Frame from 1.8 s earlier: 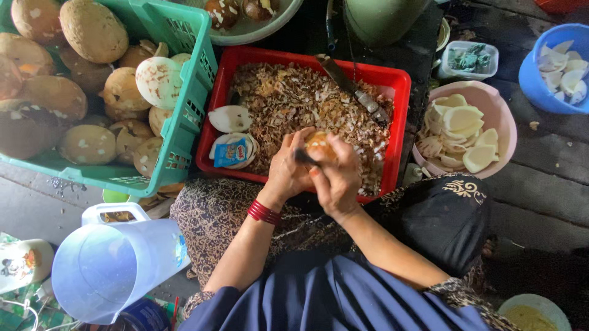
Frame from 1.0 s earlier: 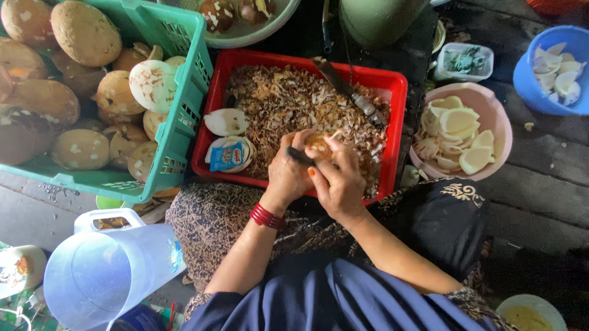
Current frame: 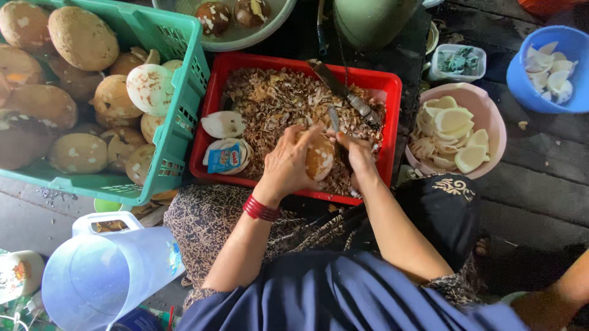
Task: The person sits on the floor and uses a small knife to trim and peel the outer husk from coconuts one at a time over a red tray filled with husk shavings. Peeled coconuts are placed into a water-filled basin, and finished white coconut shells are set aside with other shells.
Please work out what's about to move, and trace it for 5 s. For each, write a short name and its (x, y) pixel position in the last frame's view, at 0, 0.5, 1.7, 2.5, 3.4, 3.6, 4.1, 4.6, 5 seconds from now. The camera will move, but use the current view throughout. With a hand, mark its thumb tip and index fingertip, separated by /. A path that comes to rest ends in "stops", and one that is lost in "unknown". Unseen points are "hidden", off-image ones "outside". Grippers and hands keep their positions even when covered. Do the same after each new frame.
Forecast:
small black-handled knife: (336, 129) (314, 122) (324, 119) (314, 127) (325, 124) (327, 123) (324, 123) (319, 125) (322, 120)
left hand: (320, 188)/(313, 130) (325, 180)/(305, 131) (323, 174)/(310, 132) (323, 175)/(307, 133) (325, 174)/(299, 127) (327, 176)/(298, 127) (327, 176)/(296, 130) (327, 177)/(296, 129) (330, 173)/(297, 128)
right hand: (338, 132)/(330, 130) (317, 140)/(316, 135) (320, 137)/(314, 134) (315, 139)/(312, 135) (330, 133)/(319, 131) (332, 135)/(321, 131) (328, 135)/(318, 132) (327, 137)/(317, 133) (330, 133)/(320, 128)

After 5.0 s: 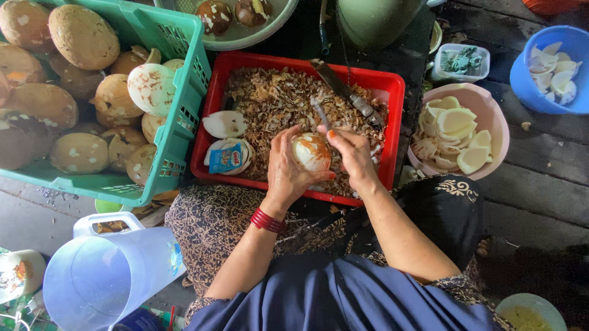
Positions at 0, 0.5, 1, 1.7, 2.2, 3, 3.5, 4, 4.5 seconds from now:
small black-handled knife: (324, 120) (313, 121) (315, 123) (306, 129) (312, 124) (312, 127) (331, 119) (300, 146) (320, 123)
left hand: (331, 174)/(298, 128) (327, 175)/(302, 134) (323, 172)/(309, 132) (327, 172)/(302, 130) (325, 173)/(305, 132) (329, 171)/(307, 132) (331, 172)/(303, 127) (330, 173)/(307, 130) (330, 178)/(314, 132)
right hand: (332, 134)/(322, 128) (316, 137)/(311, 134) (322, 131)/(313, 131) (320, 139)/(316, 135) (312, 148)/(315, 145) (314, 141)/(313, 140) (331, 138)/(325, 136) (319, 141)/(320, 140) (325, 138)/(318, 137)

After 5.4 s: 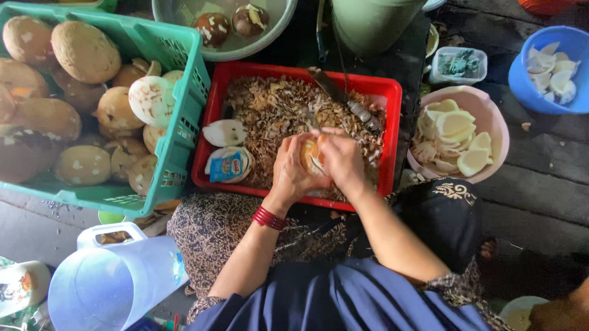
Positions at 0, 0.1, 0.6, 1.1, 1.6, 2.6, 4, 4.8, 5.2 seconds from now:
small black-handled knife: (315, 127) (320, 126) (293, 150) (334, 122) (294, 164) (327, 131) (315, 130) (320, 133) (314, 128)
left hand: (329, 178)/(312, 136) (327, 180)/(312, 138) (330, 175)/(313, 135) (328, 185)/(315, 138) (328, 176)/(312, 137) (332, 190)/(306, 137) (327, 186)/(308, 142) (320, 189)/(291, 130) (321, 185)/(299, 141)
right hand: (319, 141)/(313, 134) (317, 143)/(311, 140) (314, 151)/(315, 143) (334, 143)/(327, 142) (316, 152)/(317, 146) (333, 142)/(322, 142) (318, 144)/(311, 142) (321, 152)/(315, 153) (309, 147)/(308, 144)

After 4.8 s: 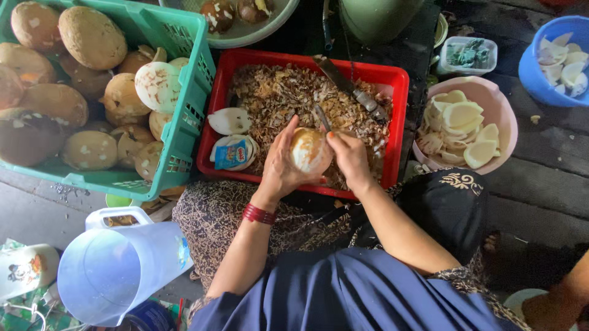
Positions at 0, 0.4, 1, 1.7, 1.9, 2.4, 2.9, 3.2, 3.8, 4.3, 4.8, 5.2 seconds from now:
small black-handled knife: (325, 122) (319, 116) (302, 126) (319, 116) (317, 127) (296, 155) (322, 113) (312, 123) (328, 121) (325, 116) (329, 117) (335, 126)
left hand: (324, 179)/(296, 119) (325, 175)/(303, 130) (328, 169)/(313, 128) (328, 172)/(306, 129) (328, 167)/(309, 125) (322, 165)/(302, 122) (329, 176)/(309, 127) (330, 162)/(315, 125) (321, 167)/(312, 119) (327, 173)/(310, 129) (322, 175)/(303, 132) (319, 174)/(301, 132)
right hand: (326, 142)/(320, 143) (314, 136)/(312, 133) (322, 140)/(323, 132) (319, 134)/(313, 131) (323, 144)/(322, 139) (318, 146)/(317, 137) (324, 136)/(318, 131) (321, 140)/(318, 137) (338, 131)/(330, 131) (321, 134)/(317, 126) (336, 130)/(328, 125) (342, 138)/(334, 137)

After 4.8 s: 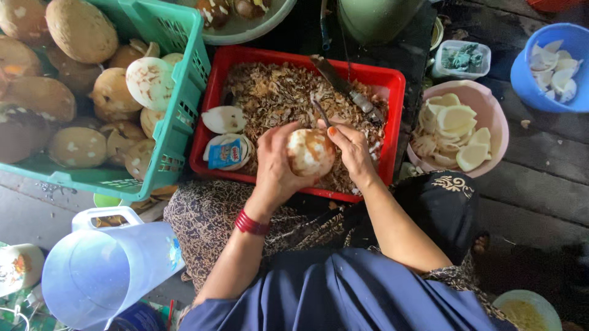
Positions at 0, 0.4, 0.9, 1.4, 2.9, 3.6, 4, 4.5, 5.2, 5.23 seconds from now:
small black-handled knife: (325, 118) (330, 127) (294, 129) (314, 118) (296, 141) (298, 131) (334, 125) (304, 141) (332, 118) (334, 119)
left hand: (316, 176)/(298, 132) (314, 175)/(297, 133) (322, 163)/(302, 129) (324, 169)/(305, 132) (326, 161)/(311, 127) (329, 165)/(310, 131) (330, 175)/(312, 132) (333, 167)/(309, 120) (329, 170)/(315, 132) (328, 170)/(315, 133)
right hand: (332, 131)/(324, 125) (337, 139)/(329, 138) (311, 142)/(311, 137) (314, 132)/(312, 134) (315, 145)/(314, 136) (319, 145)/(321, 139) (341, 128)/(335, 128) (322, 135)/(320, 131) (338, 126)/(329, 125) (339, 129)/(329, 128)

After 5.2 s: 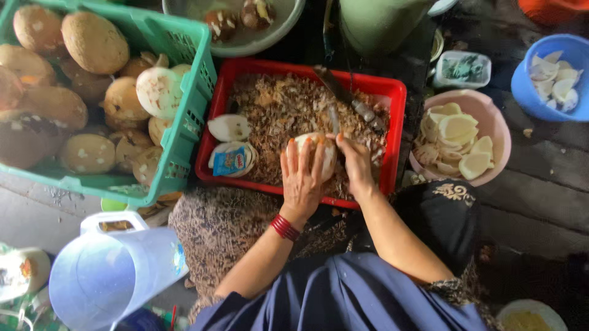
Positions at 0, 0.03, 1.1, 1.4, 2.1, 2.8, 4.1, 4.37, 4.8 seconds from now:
small black-handled knife: (335, 126) (336, 127) (314, 143) (323, 135) (291, 157) (298, 138) (330, 128) (336, 124) (300, 145)
left hand: (332, 177)/(318, 139) (331, 177)/(318, 140) (325, 169)/(301, 131) (327, 178)/(301, 127) (324, 162)/(309, 130) (325, 170)/(308, 134) (308, 182)/(292, 131) (316, 182)/(302, 128) (326, 169)/(304, 125)
right hand: (341, 134)/(332, 133) (341, 137)/(332, 136) (316, 150)/(314, 142) (333, 144)/(325, 134) (313, 147)/(312, 138) (317, 139)/(317, 132) (335, 137)/(326, 135) (340, 138)/(334, 134) (320, 147)/(320, 138)

